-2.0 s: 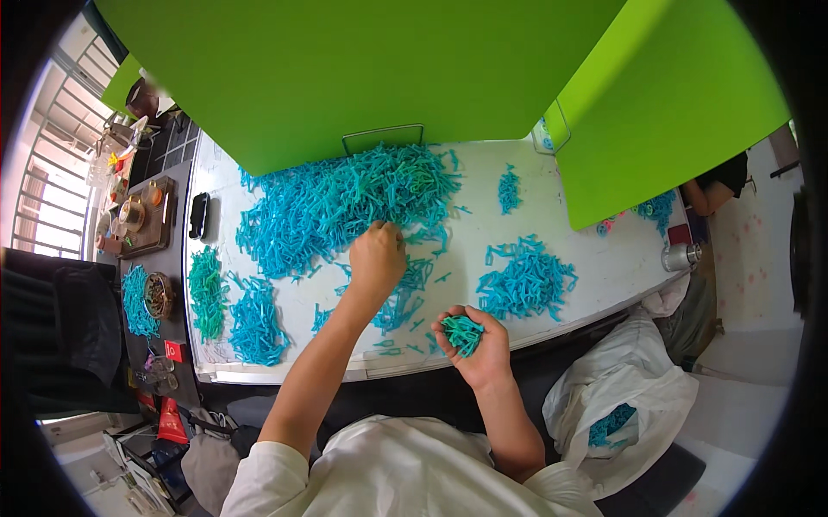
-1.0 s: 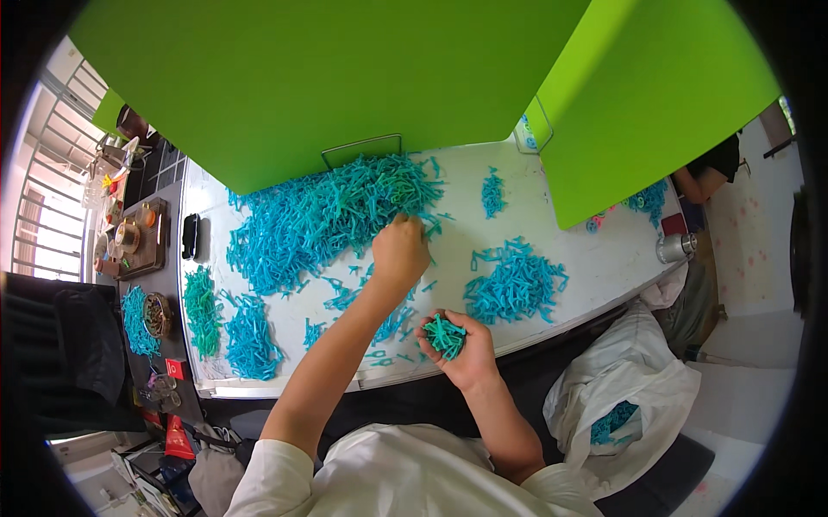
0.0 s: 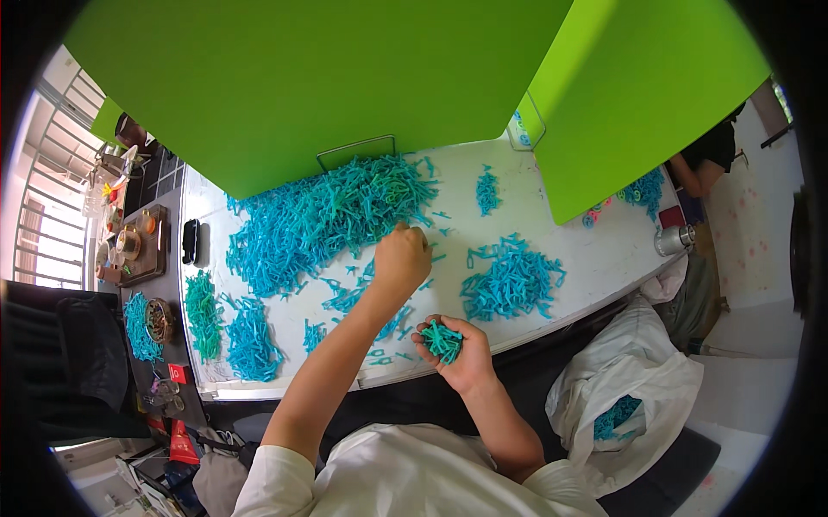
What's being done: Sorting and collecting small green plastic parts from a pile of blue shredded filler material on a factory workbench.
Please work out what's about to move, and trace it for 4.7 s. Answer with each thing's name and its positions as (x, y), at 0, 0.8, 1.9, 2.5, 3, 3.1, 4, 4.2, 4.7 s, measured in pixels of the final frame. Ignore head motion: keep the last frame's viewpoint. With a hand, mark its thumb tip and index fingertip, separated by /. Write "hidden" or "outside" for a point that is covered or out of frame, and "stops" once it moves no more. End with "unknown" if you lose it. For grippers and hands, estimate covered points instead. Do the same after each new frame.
handful of green plastic parts: (441, 341) (435, 342) (436, 342) (438, 344) (450, 353) (454, 350) (242, 308) (231, 307) hidden
left hand: (425, 250)/(420, 249) (388, 256)/(390, 249) (403, 277)/(401, 260) (415, 275)/(408, 256) (435, 320)/(426, 309) (436, 322)/(429, 309) (225, 367)/(217, 360) (182, 340)/(184, 320) (201, 320)/(191, 300)
right hand: (447, 318)/(431, 321) (441, 316)/(424, 322) (439, 318)/(423, 323) (443, 320)/(426, 325) (456, 329)/(439, 332) (460, 327)/(443, 330) (228, 287)/(228, 297) (218, 285)/(219, 292) (189, 277)/(204, 278)

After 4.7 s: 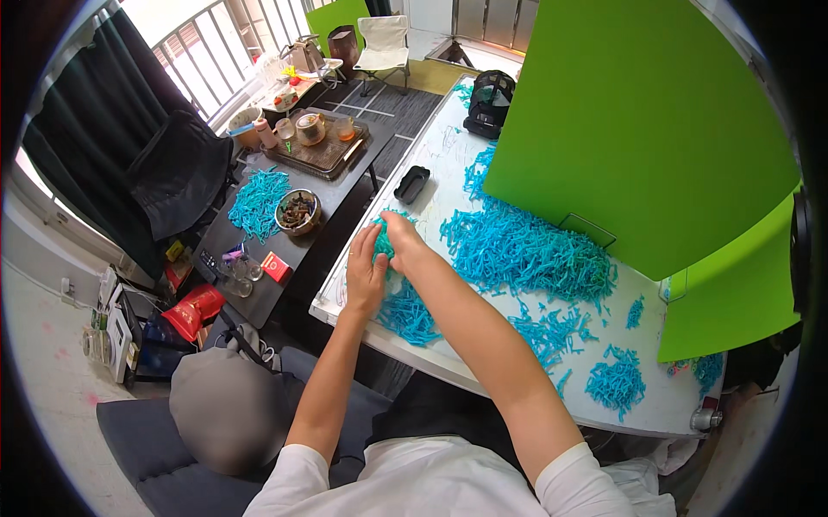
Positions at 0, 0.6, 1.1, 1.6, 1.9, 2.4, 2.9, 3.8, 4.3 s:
left hand: (384, 252)/(377, 228) (385, 266)/(397, 250) (391, 273)/(404, 263) (397, 271)/(406, 267) (403, 282)/(406, 279) (420, 270)/(426, 264) (401, 252)/(407, 246) (403, 277)/(404, 268) (397, 277)/(398, 268)
right hand: (380, 208)/(378, 219) (433, 203)/(419, 220) (549, 312)/(533, 309) (561, 371)/(547, 366) (560, 378)/(547, 373) (556, 381)/(542, 376) (557, 385)/(544, 380) (558, 384)/(545, 381) (563, 388)/(550, 384)

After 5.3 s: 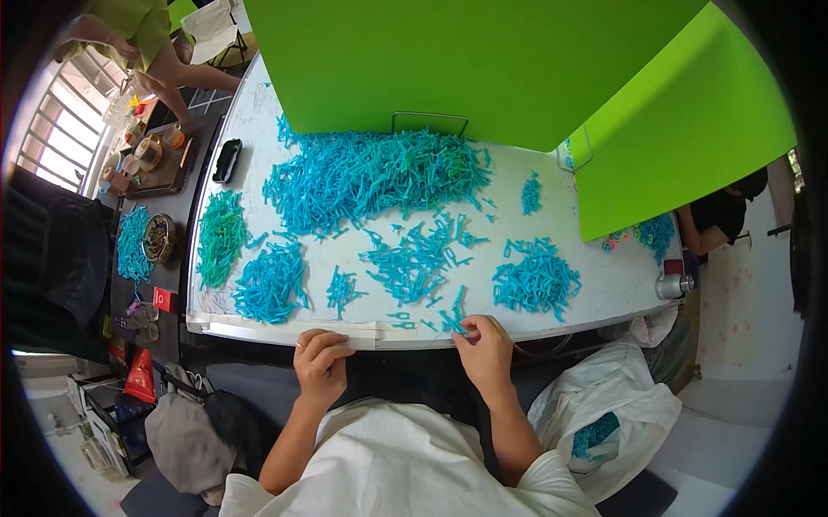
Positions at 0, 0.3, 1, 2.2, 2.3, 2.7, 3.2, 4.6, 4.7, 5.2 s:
blue plastic part: (459, 301) (459, 301) (459, 301) (459, 301) (459, 301) (470, 294) (432, 339) (403, 358) stops
left hand: (341, 351)/(350, 352) (355, 352)/(363, 351) (377, 294)/(382, 288) (367, 313)/(372, 308) (375, 322)/(378, 319) (385, 331)/(389, 328) (400, 351)/(404, 349) (395, 370)/(395, 369) (397, 368)/(396, 367) (398, 365)/(400, 363)
right hand: (457, 335)/(466, 324) (466, 334)/(470, 328) (468, 330)/(473, 323) (475, 324)/(479, 319) (470, 311)/(477, 309) (462, 298)/(470, 299) (424, 340)/(431, 336) (405, 366)/(405, 364) (406, 365)/(405, 363) (399, 371)/(401, 356)

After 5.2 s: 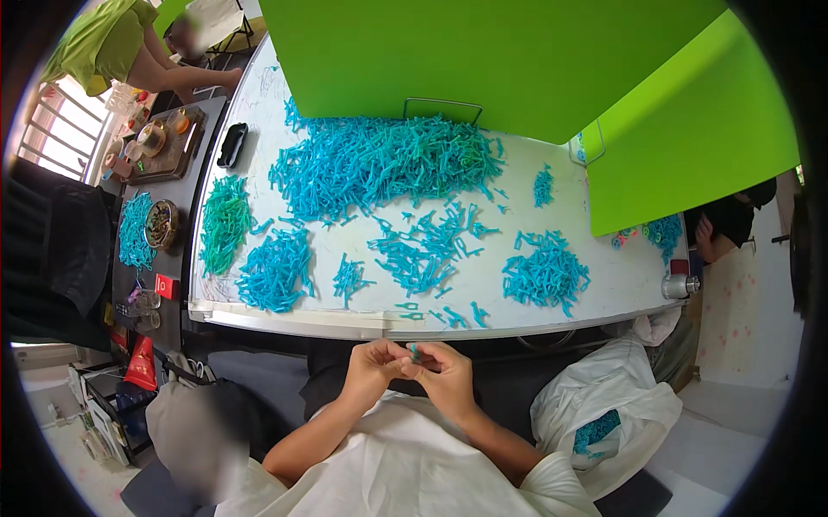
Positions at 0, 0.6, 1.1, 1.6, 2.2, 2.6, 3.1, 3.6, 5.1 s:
blue plastic part: (415, 352) (458, 338) (467, 331) (461, 335) (446, 341) (428, 342) (431, 343) (429, 343) hidden
small green plastic clip: (413, 317) (413, 317) (413, 317) (413, 317) (402, 318) (420, 338) (422, 337) (422, 340) hidden
small green plastic clip: (408, 306) (408, 306) (408, 306) (408, 306) (408, 306) (408, 306) (408, 306) (408, 306) (399, 330)
left hand: (406, 356)/(408, 355) (421, 329)/(421, 324) (430, 315)/(433, 311) (374, 306)/(376, 302) (399, 322)/(400, 321) (410, 343)/(411, 336) (415, 342)/(410, 338) (416, 343)/(410, 338) (404, 332)/(399, 328)
right hand: (407, 363)/(408, 348) (462, 340)/(453, 334) (470, 334)/(465, 326) (470, 332)/(457, 321) (454, 341)/(448, 332) (429, 349)/(428, 340) (434, 352)/(432, 342) (433, 350)/(431, 340) (476, 325)/(487, 314)

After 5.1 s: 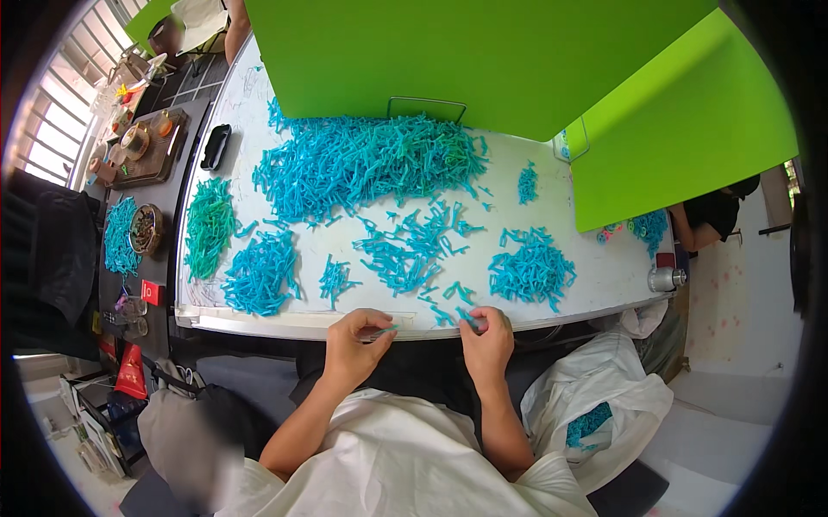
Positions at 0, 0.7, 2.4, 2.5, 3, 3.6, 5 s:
small green plastic clip: (387, 330) (405, 324) hidden hidden hidden hidden hidden
left hand: (391, 332)/(387, 328) (409, 335)/(413, 322) (384, 333)/(388, 325) stops
right hand: (464, 322)/(475, 312) (450, 329)/(444, 321) (483, 309)/(484, 296) (485, 310)/(486, 297) (460, 314)/(471, 284) (456, 310)/(473, 278) (459, 311)/(478, 285)

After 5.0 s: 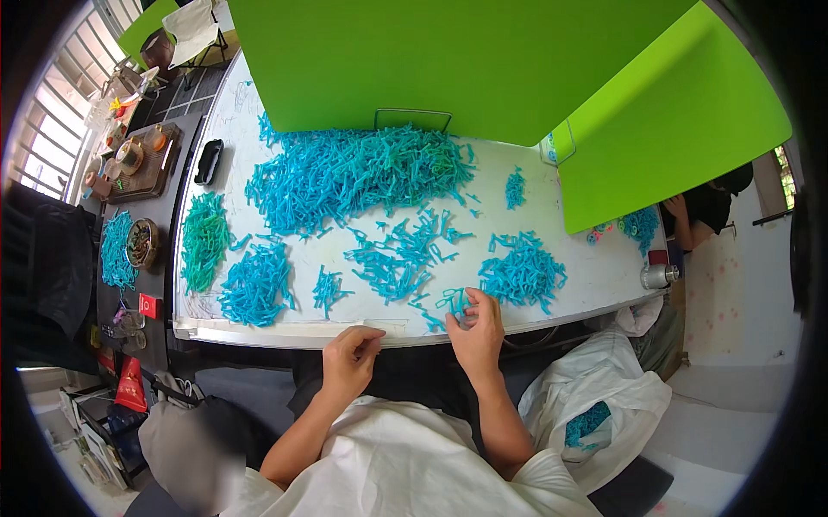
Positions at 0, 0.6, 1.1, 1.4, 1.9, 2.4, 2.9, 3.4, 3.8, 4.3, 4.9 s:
small bunch of teal plastic parts: (454, 302) (527, 284) hidden hidden hidden hidden hidden hidden hidden hidden hidden
few blue plastic parts: (433, 323) (433, 323) (433, 323) (433, 323) (433, 323) (442, 323) (447, 319) (441, 320) (439, 320) (441, 315) (448, 298)
right hand: (451, 318)/(468, 291) (520, 291)/(540, 275) (476, 320)/(482, 313) (512, 303)/(519, 298) (440, 331)/(451, 313) (437, 329)/(441, 316) (443, 325)/(447, 314) (439, 324)/(440, 312) (437, 325)/(438, 313) (439, 322)/(442, 307) (446, 306)/(449, 294)

